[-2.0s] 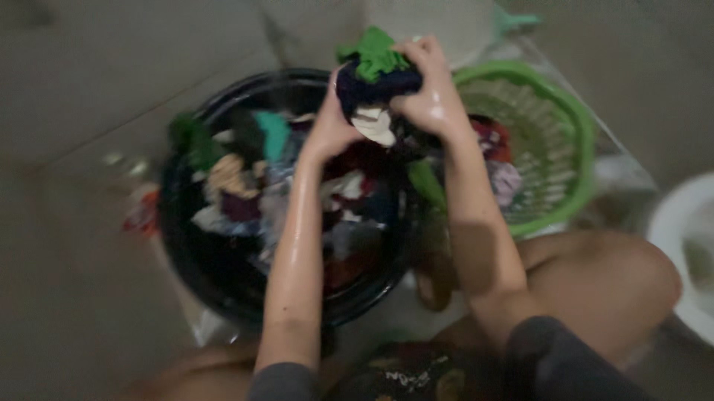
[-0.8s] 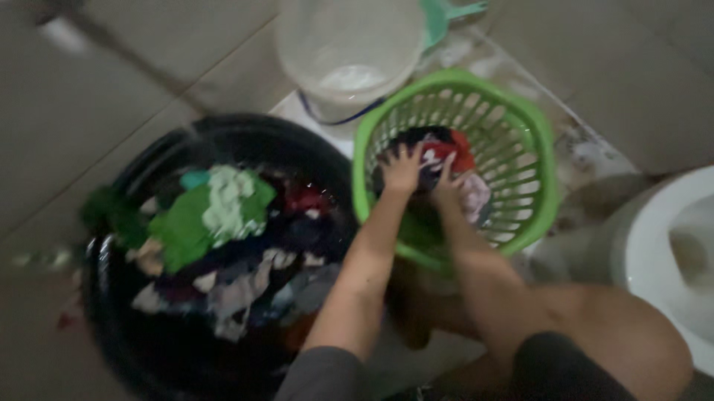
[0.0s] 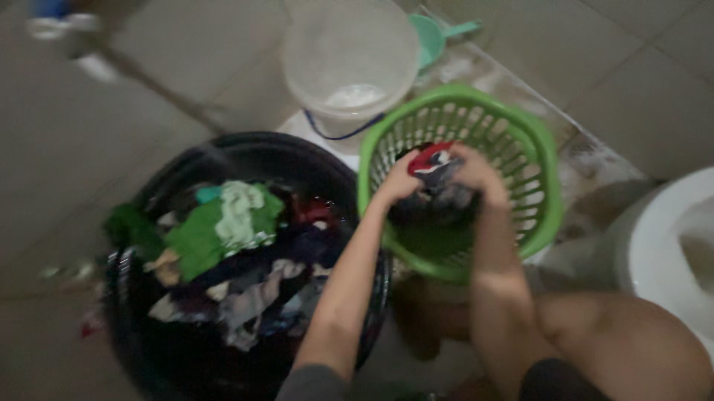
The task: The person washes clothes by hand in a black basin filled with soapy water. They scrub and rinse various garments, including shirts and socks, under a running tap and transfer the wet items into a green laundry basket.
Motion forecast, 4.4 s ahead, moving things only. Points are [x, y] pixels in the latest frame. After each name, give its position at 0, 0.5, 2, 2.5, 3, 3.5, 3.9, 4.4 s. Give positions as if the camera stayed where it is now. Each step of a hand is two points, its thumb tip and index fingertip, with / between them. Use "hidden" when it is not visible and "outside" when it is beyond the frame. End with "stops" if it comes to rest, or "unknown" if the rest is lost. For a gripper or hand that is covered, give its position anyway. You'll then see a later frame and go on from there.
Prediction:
red, white and gray clothes bundle: [435, 178] [220, 165] [225, 249] [225, 249] [202, 324] [70, 385] stops
pink, lime and orange clothes bundle: [457, 166] [457, 166] [390, 147] [231, 219] [240, 249] [235, 241] [248, 237] [248, 237]
left hand: [422, 183]/[425, 159] [176, 241]/[126, 179] [395, 195]/[367, 153] [224, 232]/[193, 209] [221, 277]/[215, 275] [288, 236]/[270, 209] [233, 212]/[228, 204] [223, 199]/[213, 192]
right hand: [448, 177]/[443, 153] [205, 219]/[192, 166] [388, 169]/[386, 136] [218, 221]/[187, 194] [227, 200]/[223, 193] [140, 49]/[135, 33] [124, 55]/[122, 51] [120, 51]/[113, 57]

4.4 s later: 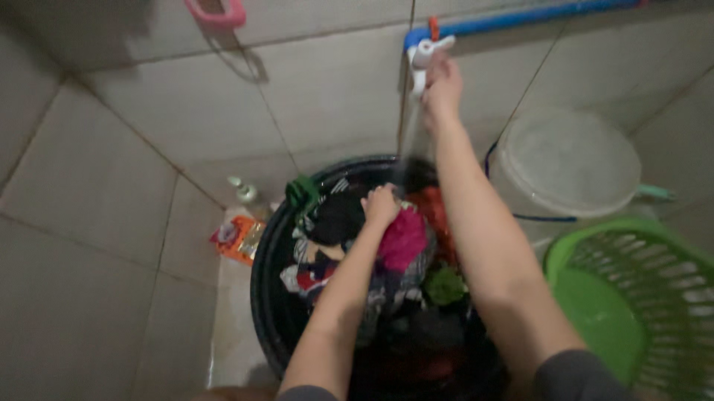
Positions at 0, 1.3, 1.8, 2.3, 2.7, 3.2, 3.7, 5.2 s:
red, white and gray clothes bundle: [312, 278] [312, 278] [312, 278] [312, 278] [312, 278] [312, 278] [324, 306] [297, 283]
pink, lime and orange clothes bundle: [406, 237] [406, 237] [406, 237] [406, 237] [406, 237] [406, 237] [437, 301] [441, 264]
gray garment: [433, 330] [433, 330] [433, 330] [433, 330] [433, 330] [433, 330] [433, 330] [432, 309]
left hand: [400, 200]/[395, 189] [395, 152]/[398, 143] [401, 162]/[399, 167] [393, 146]/[399, 142] [401, 151]/[406, 151] [396, 201]/[395, 189] [332, 253]/[321, 232] [422, 359]/[419, 344]
right hand: [435, 65]/[425, 66] [409, 145]/[402, 147] [399, 157]/[396, 164] [411, 143]/[404, 147] [399, 156]/[393, 159] [396, 202]/[393, 200] [451, 283]/[452, 275] [434, 334]/[429, 314]

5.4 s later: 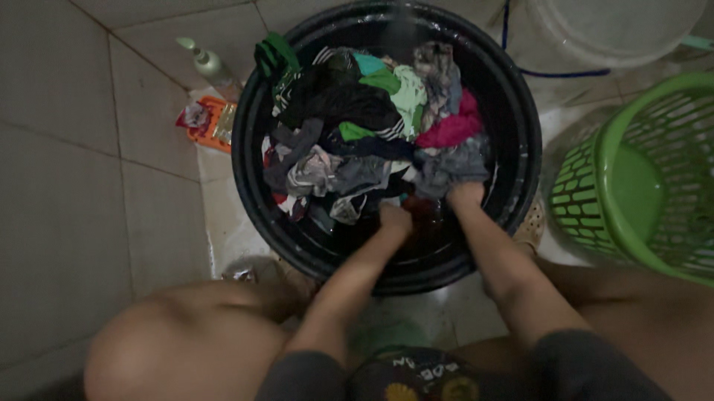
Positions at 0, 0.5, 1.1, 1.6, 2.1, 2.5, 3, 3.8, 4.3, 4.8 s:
gray garment: [448, 169] [454, 81] [419, 39] [436, 55] [434, 49] [427, 19] outside [413, 11] outside outside
left hand: [407, 222]/[402, 218] [445, 34]/outside outside outside outside outside outside outside outside outside
right hand: [450, 183]/[454, 180] [457, 12]/outside outside outside outside outside outside outside outside outside

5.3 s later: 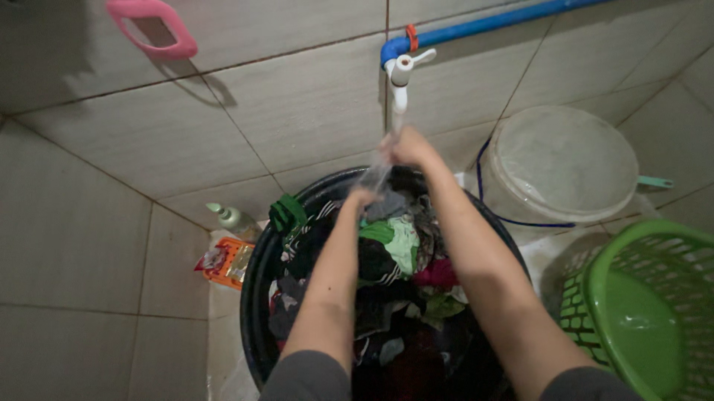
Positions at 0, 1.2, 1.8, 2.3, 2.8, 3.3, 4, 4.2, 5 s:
gray garment: [383, 189] [392, 180] [376, 159] [406, 141] [383, 164] [388, 162] [392, 180] [407, 180] [482, 252]
left hand: [388, 190]/[383, 185] [381, 158]/[385, 155] [367, 127]/[374, 131] [398, 183]/[382, 151] [363, 144]/[377, 142] [366, 141]/[383, 143] [412, 168]/[410, 173] [425, 179]/[427, 176] [530, 247]/[516, 245]
right hand: [390, 152]/[386, 148] [392, 154]/[389, 151] [386, 168]/[385, 164] [429, 100]/[435, 91] [408, 146]/[389, 157] [414, 140]/[393, 150] [375, 211]/[371, 202] [407, 213]/[407, 201] [533, 256]/[537, 235]

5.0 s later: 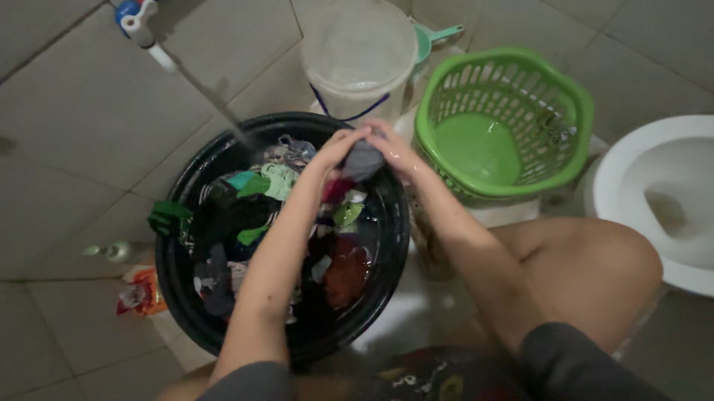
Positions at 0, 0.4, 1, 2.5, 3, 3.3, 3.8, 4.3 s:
gray garment: [361, 159] [373, 155] [367, 126] [462, 160] stops
maroon garment: [347, 273] [347, 273] [347, 273] [343, 280] [335, 253] [325, 248] [218, 157] [216, 156]
green laundry basket: [504, 125] [480, 129] [484, 61] [457, 134] stops
left hand: [367, 131]/[362, 136] [361, 134]/[349, 130] [354, 102]/[347, 96] [335, 273]/[334, 272] [354, 263]/[340, 240] [347, 246]/[335, 228] [236, 151]/[237, 148] [209, 138]/[207, 142]
right hand: [367, 136]/[364, 117] [395, 146]/[404, 130] [534, 58]/[542, 51] [335, 260]/[332, 252] [350, 242]/[346, 225] [333, 227]/[335, 217] [226, 94]/[229, 82] [191, 96]/[196, 100]

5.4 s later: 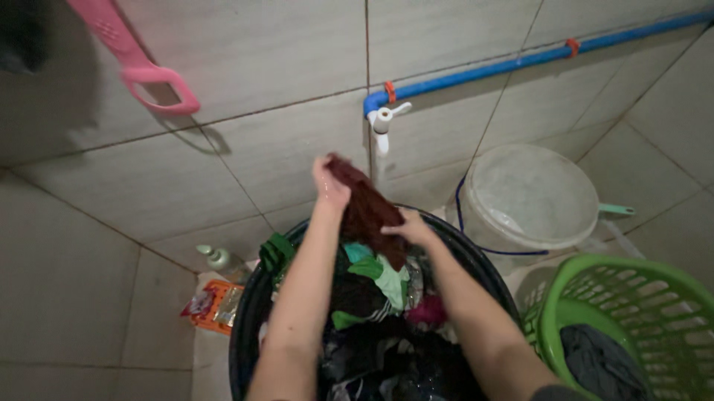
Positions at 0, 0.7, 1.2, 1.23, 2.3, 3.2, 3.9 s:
maroon garment: [366, 209] [384, 240] [375, 224] [376, 219] [373, 218] [404, 187] [378, 209]
left hand: [335, 162]/[343, 166] [380, 222]/[376, 197] [336, 178]/[348, 180] [345, 182]/[354, 186] [336, 188]/[354, 190] [388, 208]/[380, 190] [346, 181]/[373, 186]
right hand: [382, 227]/[383, 209] [387, 192]/[386, 194] [387, 201]/[383, 198] [388, 193]/[384, 192] [390, 190]/[385, 194] [451, 144]/[443, 148] [404, 182]/[391, 186]

